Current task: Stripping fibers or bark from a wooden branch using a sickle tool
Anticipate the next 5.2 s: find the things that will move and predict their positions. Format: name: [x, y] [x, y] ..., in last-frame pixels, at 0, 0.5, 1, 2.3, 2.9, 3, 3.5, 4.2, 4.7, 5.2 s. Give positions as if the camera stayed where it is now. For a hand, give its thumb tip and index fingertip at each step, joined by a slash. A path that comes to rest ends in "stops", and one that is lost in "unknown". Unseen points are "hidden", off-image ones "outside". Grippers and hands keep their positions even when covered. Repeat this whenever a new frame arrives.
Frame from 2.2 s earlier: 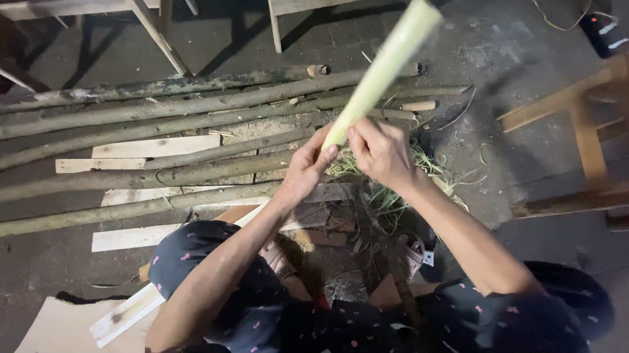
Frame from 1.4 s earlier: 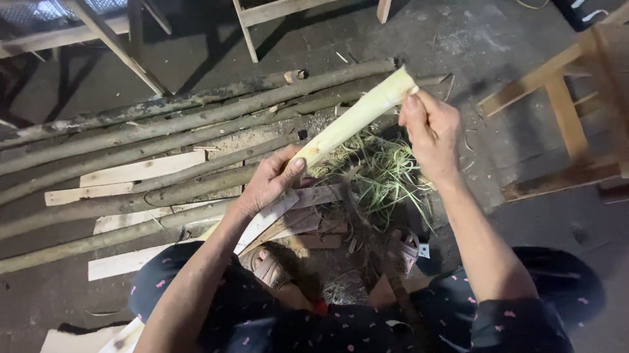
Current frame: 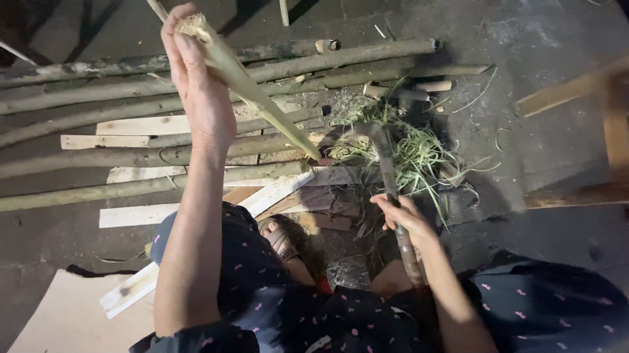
pale peeled wooden branch: [254, 95] [274, 127] [248, 143] [265, 139] [246, 145] [249, 147] [249, 149] [266, 140] [259, 143] [258, 144]
sickle with long wooden handle: [396, 206] [351, 202] [312, 211] [291, 206] [309, 206] [283, 213] [312, 217] [292, 206] [293, 214] [333, 212]
left hand: [191, 37]/[191, 14] [222, 103]/[216, 96] [167, 153]/[160, 155] [214, 160]/[190, 145] [181, 161]/[160, 157] [189, 165]/[166, 157] [185, 168]/[163, 162] [215, 161]/[190, 147] [198, 169]/[175, 157] [194, 165]/[170, 153]
right hand: [379, 204]/[378, 199] [329, 184]/[327, 185] [284, 200]/[284, 196] [289, 214]/[297, 213] [290, 203]/[289, 189] [287, 216]/[286, 199] [292, 210]/[290, 206] [289, 212]/[290, 209] [283, 217]/[284, 209] [308, 198]/[305, 183]

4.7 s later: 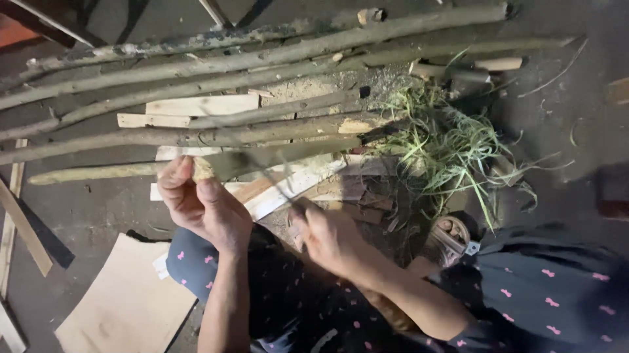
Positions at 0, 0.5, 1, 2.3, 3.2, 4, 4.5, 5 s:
pale peeled wooden branch: [273, 156] [273, 156] [275, 153] [286, 149] [283, 149] [271, 158] stops
sickle with long wooden handle: [310, 224] [354, 218] [347, 218] [341, 219] [306, 214] [296, 223] [308, 224] [309, 224]
left hand: [209, 185]/[188, 170] [205, 181]/[183, 166] [211, 175]/[189, 172] [213, 176]/[203, 161] [215, 164]/[209, 158] [189, 171]/[188, 174] [197, 176]/[198, 181] [193, 181]/[194, 181]
right hand: [302, 222]/[304, 212] [333, 196]/[331, 181] [325, 193]/[325, 192] [318, 200]/[318, 191] [304, 219]/[304, 206] [297, 219]/[298, 210] [295, 224]/[300, 220] [313, 219]/[312, 214]

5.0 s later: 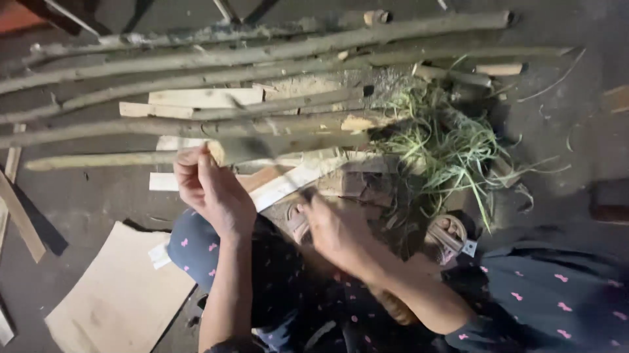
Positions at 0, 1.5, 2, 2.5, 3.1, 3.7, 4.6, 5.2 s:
pale peeled wooden branch: [281, 146] [288, 153] [304, 144] [294, 152] [300, 139] [288, 146] [289, 150] [290, 151]
sickle with long wooden handle: [313, 214] [366, 217] [329, 212] [368, 206] [349, 209] [335, 216] stops
left hand: [202, 163]/[204, 163] [191, 158]/[201, 151] [240, 161]/[231, 137] [223, 155]/[213, 164] [228, 156]/[221, 131] [227, 149]/[189, 145] [217, 151]/[214, 144] [216, 167]/[214, 144]
right hand: [317, 209]/[316, 205] [335, 188]/[335, 180] [316, 210]/[324, 206] [345, 185]/[347, 176] [334, 187]/[335, 177] [328, 195]/[327, 178] [325, 206]/[324, 204] [326, 208]/[324, 196]

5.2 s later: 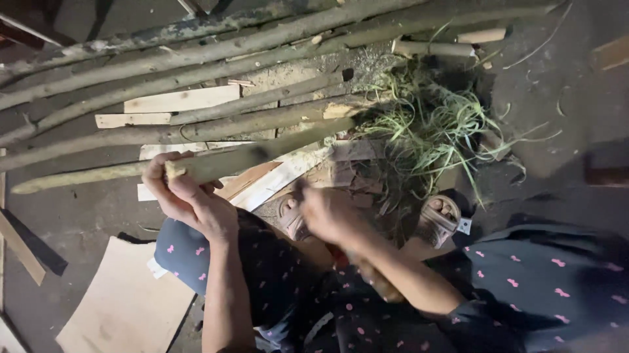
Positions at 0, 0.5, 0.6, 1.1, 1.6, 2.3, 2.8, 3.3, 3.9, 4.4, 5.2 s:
pale peeled wooden branch: [255, 153] [251, 156] [250, 155] [197, 138] [154, 182] [128, 168] [170, 117] [206, 106] [146, 103] [163, 100] [179, 95]
sickle with long wooden handle: [316, 211] [354, 202] [356, 196] [394, 195] [382, 244] stops
left hand: [173, 182]/[171, 156] [165, 181]/[167, 159] [169, 181]/[167, 152] [109, 132]/[105, 108] outside/[42, 189] outside outside/[8, 174] outside/[24, 140] [22, 98]/[50, 57] [54, 82]/[87, 44] [45, 93]/[70, 70]
right hand: [310, 202]/[306, 190] [326, 181]/[328, 164] [336, 168]/[340, 163] [383, 171]/[399, 142] [295, 131]/[359, 55] [461, 122]/[465, 119] [563, 149]/[588, 126] [474, 92]/[454, 33] [398, 138]/[394, 129] [326, 187]/[347, 160] outside

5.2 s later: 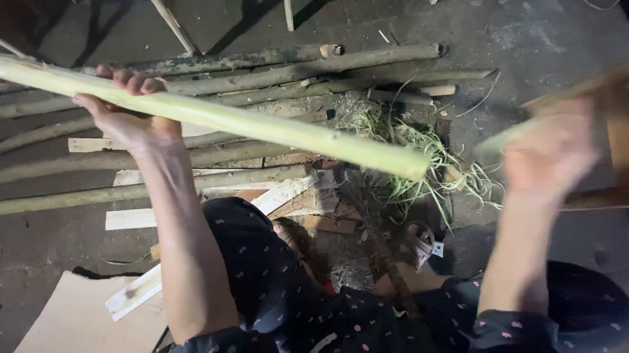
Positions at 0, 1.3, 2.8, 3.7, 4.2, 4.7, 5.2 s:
pale peeled wooden branch: [197, 112] [193, 116] [215, 94] [257, 87] [280, 92] [279, 84] [296, 83]
left hand: [70, 97]/[102, 79] [89, 105]/[97, 77] [172, 66]/[186, 62] [246, 73]/[253, 68] [259, 73]/[278, 57] [256, 80]/[282, 53] [279, 87]/[307, 52]
right hand: [592, 112]/[575, 141] [392, 146]/[397, 161] [431, 98]/[432, 101] [356, 87]/[355, 99] [311, 133]/[326, 89] [365, 77]/[368, 87] [334, 135]/[341, 89]

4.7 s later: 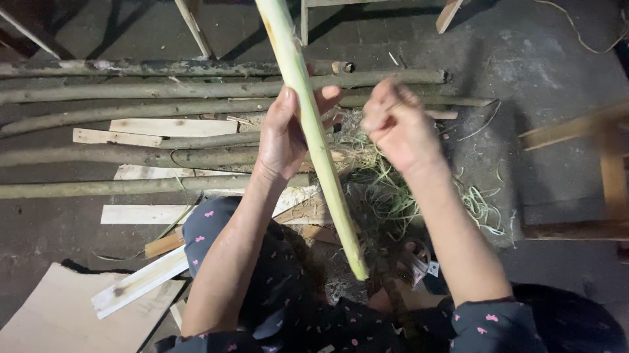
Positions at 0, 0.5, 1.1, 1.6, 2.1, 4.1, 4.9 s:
pale peeled wooden branch: [303, 93] [321, 94] [315, 95] [339, 101] [335, 103] [232, 91] [189, 102]
left hand: [284, 87]/[307, 64] [306, 96]/[332, 66] [316, 107]/[323, 85] [337, 114]/[347, 90] [328, 104]/[340, 87] [164, 55]/[195, 51] [88, 61]/[110, 47]
right hand: [383, 94]/[386, 103] [349, 145]/[359, 103] [356, 147]/[358, 146] [349, 118]/[354, 109] [373, 109]/[371, 117] outside [560, 156]/[561, 156]

